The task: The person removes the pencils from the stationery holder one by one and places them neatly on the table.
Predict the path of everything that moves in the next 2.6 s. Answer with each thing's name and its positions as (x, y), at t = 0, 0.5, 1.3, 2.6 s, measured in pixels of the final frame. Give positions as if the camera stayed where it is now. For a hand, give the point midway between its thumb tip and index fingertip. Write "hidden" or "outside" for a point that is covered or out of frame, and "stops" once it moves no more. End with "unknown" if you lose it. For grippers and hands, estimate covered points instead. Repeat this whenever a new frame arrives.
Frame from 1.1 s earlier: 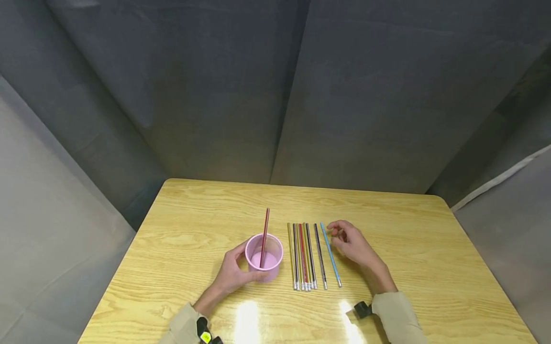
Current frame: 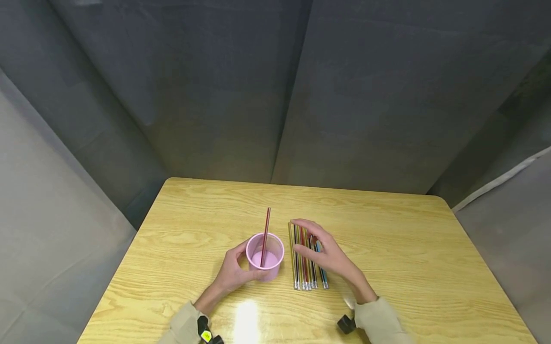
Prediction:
red pencil: (265, 237) (265, 237) (268, 236) (301, 220)
right hand: (306, 233) (288, 236) (283, 234) (312, 213)

